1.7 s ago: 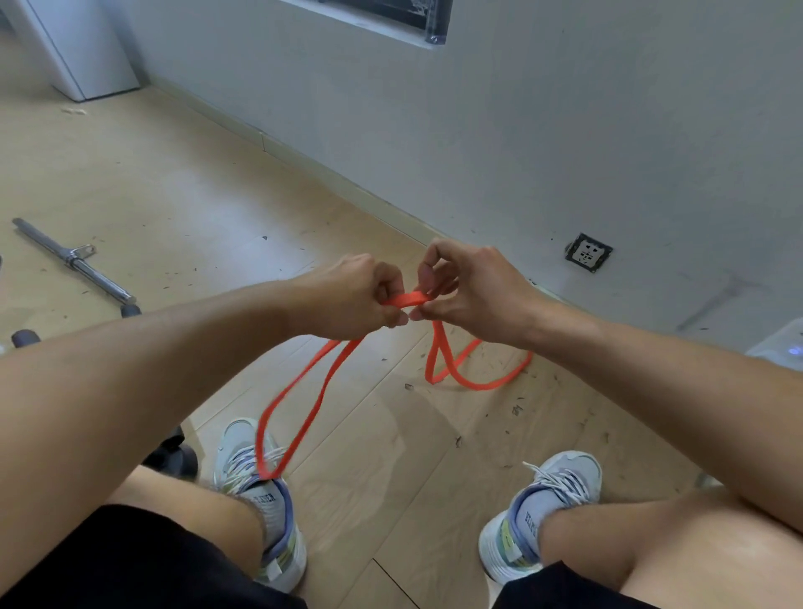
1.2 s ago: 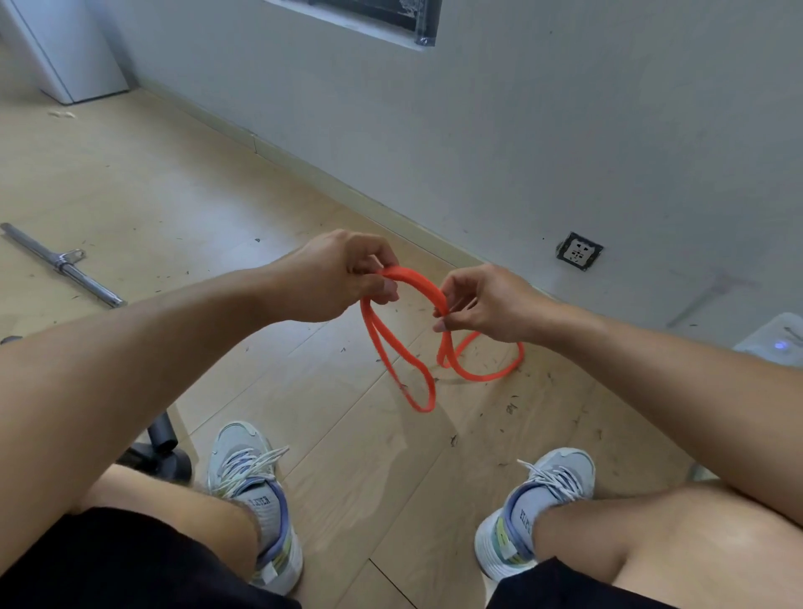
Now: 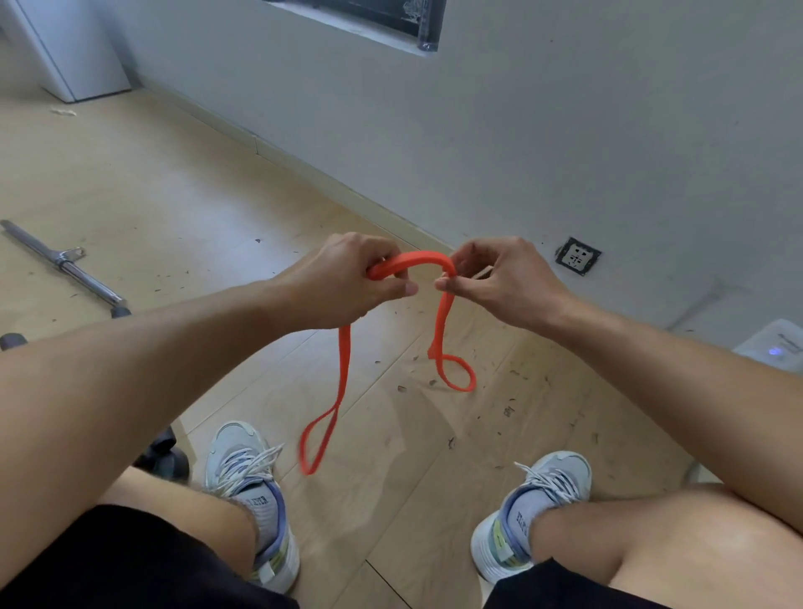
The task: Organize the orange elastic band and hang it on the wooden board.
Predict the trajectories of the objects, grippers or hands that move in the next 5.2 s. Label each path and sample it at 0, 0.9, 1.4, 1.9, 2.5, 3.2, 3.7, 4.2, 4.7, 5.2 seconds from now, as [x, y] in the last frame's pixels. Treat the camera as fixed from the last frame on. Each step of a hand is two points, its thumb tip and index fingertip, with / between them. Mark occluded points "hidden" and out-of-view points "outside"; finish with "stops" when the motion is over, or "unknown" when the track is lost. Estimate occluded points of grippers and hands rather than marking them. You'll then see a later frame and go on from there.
orange elastic band: [417, 259] [427, 250] [417, 265] [433, 300] [433, 295] [422, 313] [419, 290] [415, 269] [409, 283] [399, 291]
left hand: [420, 282]/[401, 287] [432, 257]/[425, 252] [413, 210]/[405, 209] [313, 192]/[312, 197] [294, 269]/[276, 266] [426, 339]/[417, 331] [413, 299]/[407, 299] [408, 306]/[412, 285] [459, 316]/[438, 255] [398, 331]/[395, 320]
right hand: [436, 285]/[444, 275] [394, 336]/[394, 293] [383, 331]/[393, 324] [445, 347]/[444, 341] [455, 323]/[454, 319] [425, 321]/[415, 307] [428, 311]/[424, 304] [414, 278]/[414, 263] [399, 246]/[407, 225] [466, 223]/[464, 217]

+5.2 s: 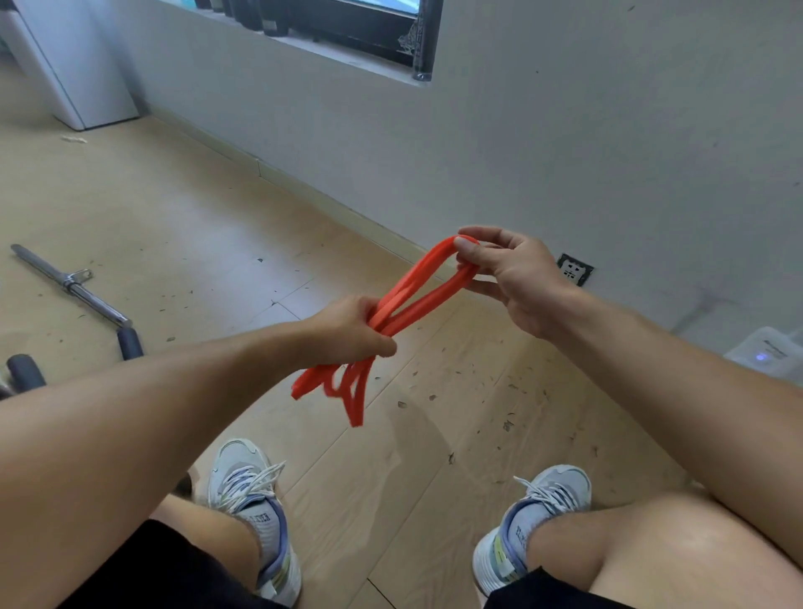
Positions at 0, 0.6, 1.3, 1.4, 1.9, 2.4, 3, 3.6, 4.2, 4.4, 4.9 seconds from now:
orange elastic band: [395, 310] [400, 349] [401, 353] [402, 354] [411, 358] [430, 340] [427, 297] outside hidden hidden outside
left hand: [395, 348]/[392, 337] [390, 374]/[395, 355] [390, 379]/[384, 353] [392, 381]/[384, 361] [427, 409]/[422, 369] [434, 380]/[431, 331] [425, 309]/[420, 283] outside unknown
right hand: [458, 245]/[456, 240] [394, 390]/[389, 352] [398, 383]/[405, 366] [406, 389]/[417, 369] [411, 379]/[411, 357] [435, 370]/[422, 337] [439, 306]/[432, 290] outside unknown

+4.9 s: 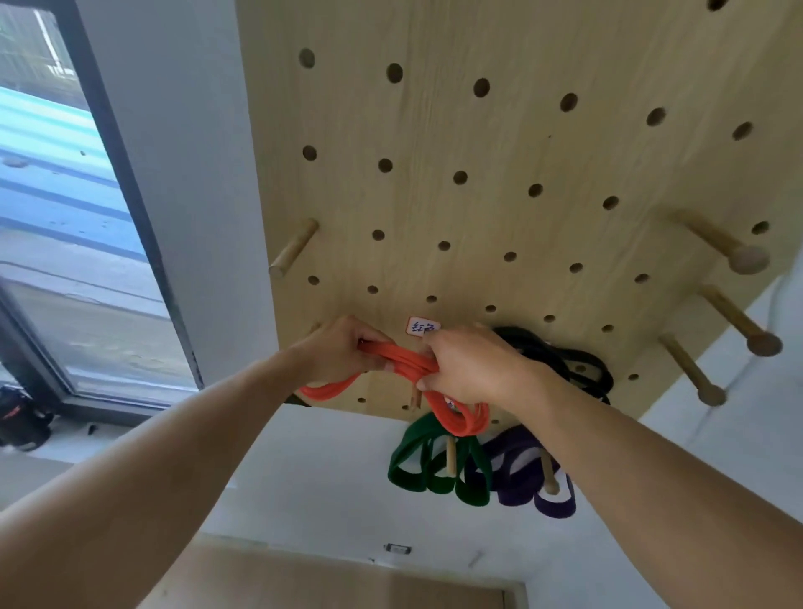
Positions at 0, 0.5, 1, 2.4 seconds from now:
orange elastic band: [404, 360] [412, 351] [415, 345] [424, 355]
left hand: [394, 365]/[402, 358] [401, 352]/[406, 347] [420, 357]/[418, 337] [421, 363]/[414, 334]
right hand: [415, 382]/[428, 370] [424, 377]/[425, 352] [435, 353]/[442, 336] [446, 349]/[443, 330]

